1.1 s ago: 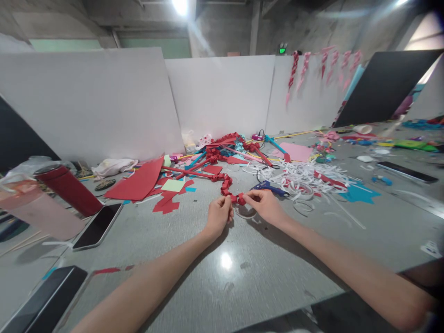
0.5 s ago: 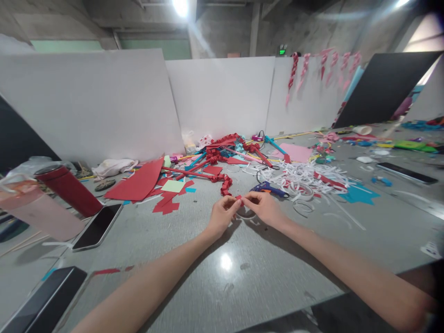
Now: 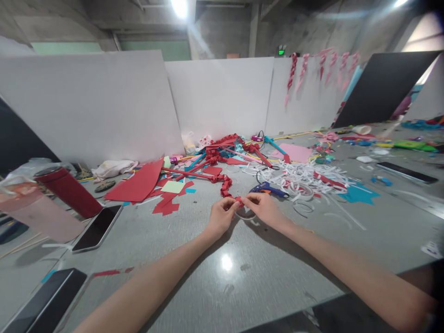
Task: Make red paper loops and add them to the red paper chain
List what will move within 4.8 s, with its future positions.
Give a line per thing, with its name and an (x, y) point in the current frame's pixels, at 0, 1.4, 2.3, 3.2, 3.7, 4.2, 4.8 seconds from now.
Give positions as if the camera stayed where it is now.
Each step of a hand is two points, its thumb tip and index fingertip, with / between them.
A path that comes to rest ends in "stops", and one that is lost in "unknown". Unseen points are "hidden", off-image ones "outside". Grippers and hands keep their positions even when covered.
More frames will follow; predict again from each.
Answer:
left hand: (241, 202)/(240, 208) (229, 195)/(230, 204) (235, 197)/(234, 204) (232, 197)/(230, 211) (237, 199)/(233, 204) (229, 195)/(231, 200) (238, 201)/(239, 204)

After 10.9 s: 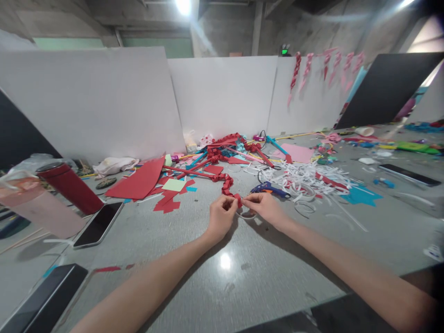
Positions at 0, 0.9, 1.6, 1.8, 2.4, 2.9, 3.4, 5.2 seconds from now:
right hand: (241, 201)/(241, 205) (242, 203)/(242, 205) (243, 203)/(247, 208) (243, 204)/(247, 207) (248, 196)/(248, 202) (242, 202)/(242, 202) (243, 201)/(242, 205) (216, 167)/(218, 163)

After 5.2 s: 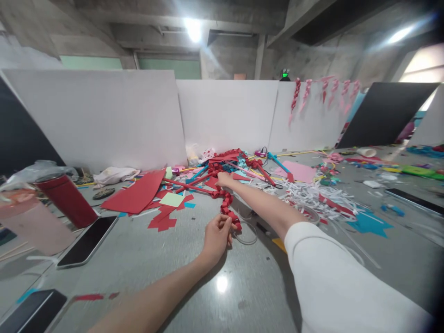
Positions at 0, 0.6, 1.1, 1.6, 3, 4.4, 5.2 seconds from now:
red paper chain: (228, 207) (222, 200) (215, 198) (219, 202) stops
small red paper sheet: (212, 182) (218, 165) (234, 192) (215, 216) (230, 240) (237, 248) (228, 227)
left hand: (233, 217)/(232, 223) (232, 210)/(230, 216) (213, 203)/(219, 205) (205, 211)/(205, 211) (225, 225)/(227, 224) (229, 229)/(220, 207) (217, 218)/(218, 218)
right hand: (217, 183)/(218, 179) (223, 161)/(224, 163) (241, 186)/(237, 185) (235, 230)/(237, 224) (236, 232)/(230, 229) (239, 229)/(236, 222) (245, 215)/(245, 218)

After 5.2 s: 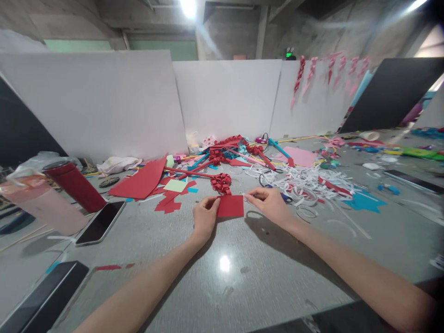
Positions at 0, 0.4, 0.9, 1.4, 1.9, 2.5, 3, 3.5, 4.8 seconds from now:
small red paper sheet: (230, 206) (235, 214) (238, 218) (238, 218) (238, 220) (236, 212) (233, 211) (231, 209) (230, 214)
left hand: (220, 199)/(221, 200) (232, 208)/(235, 211) (235, 213)/(240, 215) (235, 214)/(240, 215) (236, 216)/(240, 216) (229, 207)/(233, 210) (222, 200)/(224, 206) (219, 199)/(221, 204) (216, 199)/(223, 206)
right hand: (246, 196)/(246, 199) (238, 211)/(239, 216) (239, 211)/(239, 217) (240, 211)/(240, 216) (240, 212)/(239, 216) (238, 208)/(233, 208) (242, 204)/(240, 196) (244, 202)/(240, 197) (244, 203)/(243, 209)

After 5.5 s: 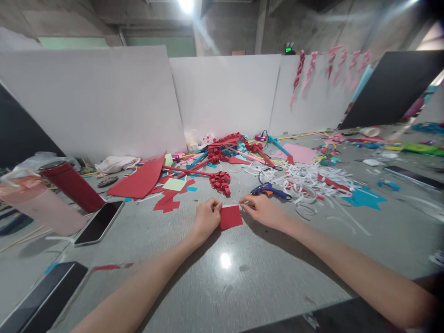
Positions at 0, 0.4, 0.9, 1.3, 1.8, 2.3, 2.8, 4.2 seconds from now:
small red paper sheet: (230, 217) (227, 217) (234, 228) (236, 228) stops
yellow utility knife: hidden hidden (299, 236) (284, 221) (250, 230) (247, 228) (246, 226) (254, 235)
left hand: (220, 204)/(222, 210) (213, 211)/(216, 210) (226, 233)/(241, 218) (228, 223)/(239, 220) (229, 227)/(235, 226) stops
right hand: (242, 205)/(239, 206) (243, 210)/(237, 201) (256, 212)/(252, 205) (289, 228)/(287, 219) (266, 252)/(252, 228) (262, 247)/(250, 226) (258, 246)/(248, 225) (264, 250)/(248, 226)

